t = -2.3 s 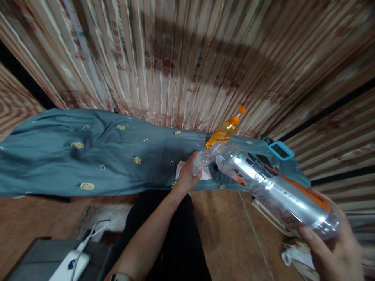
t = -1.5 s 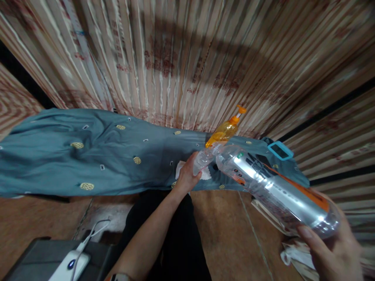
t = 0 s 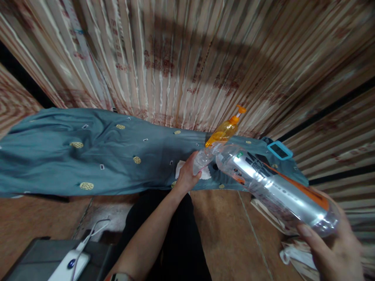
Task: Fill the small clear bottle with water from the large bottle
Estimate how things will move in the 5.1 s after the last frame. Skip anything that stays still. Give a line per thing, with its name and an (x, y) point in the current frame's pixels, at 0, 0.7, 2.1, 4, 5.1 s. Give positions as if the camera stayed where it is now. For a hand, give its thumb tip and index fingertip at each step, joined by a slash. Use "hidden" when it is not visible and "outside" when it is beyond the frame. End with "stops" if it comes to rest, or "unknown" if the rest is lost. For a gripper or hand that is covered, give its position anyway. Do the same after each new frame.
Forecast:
large clear bottle with silver and orange label: (275, 190) (274, 189) hidden (267, 180) (271, 180)

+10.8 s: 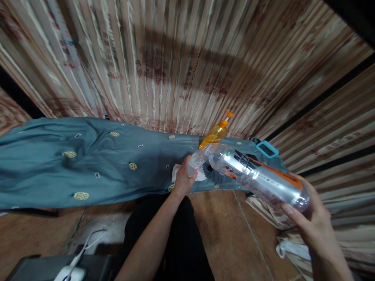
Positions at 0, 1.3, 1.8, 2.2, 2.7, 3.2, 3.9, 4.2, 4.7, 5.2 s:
left hand: (196, 172)/(191, 156) (196, 172)/(192, 156) (196, 172)/(191, 156) (196, 172)/(191, 156) (196, 172)/(191, 156) (196, 173)/(191, 156) (196, 173)/(192, 156) (195, 174)/(189, 156) (194, 177)/(187, 158) (191, 185)/(184, 166)

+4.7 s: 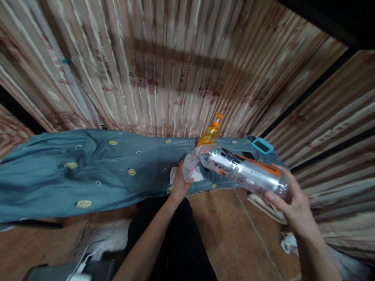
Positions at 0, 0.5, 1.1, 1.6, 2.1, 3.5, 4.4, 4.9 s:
left hand: (191, 178)/(183, 160) (189, 186)/(181, 168) (189, 178)/(182, 165) (187, 177)/(183, 166) (187, 177)/(182, 166) (187, 178)/(182, 166) (192, 173)/(184, 161) (190, 175)/(184, 164)

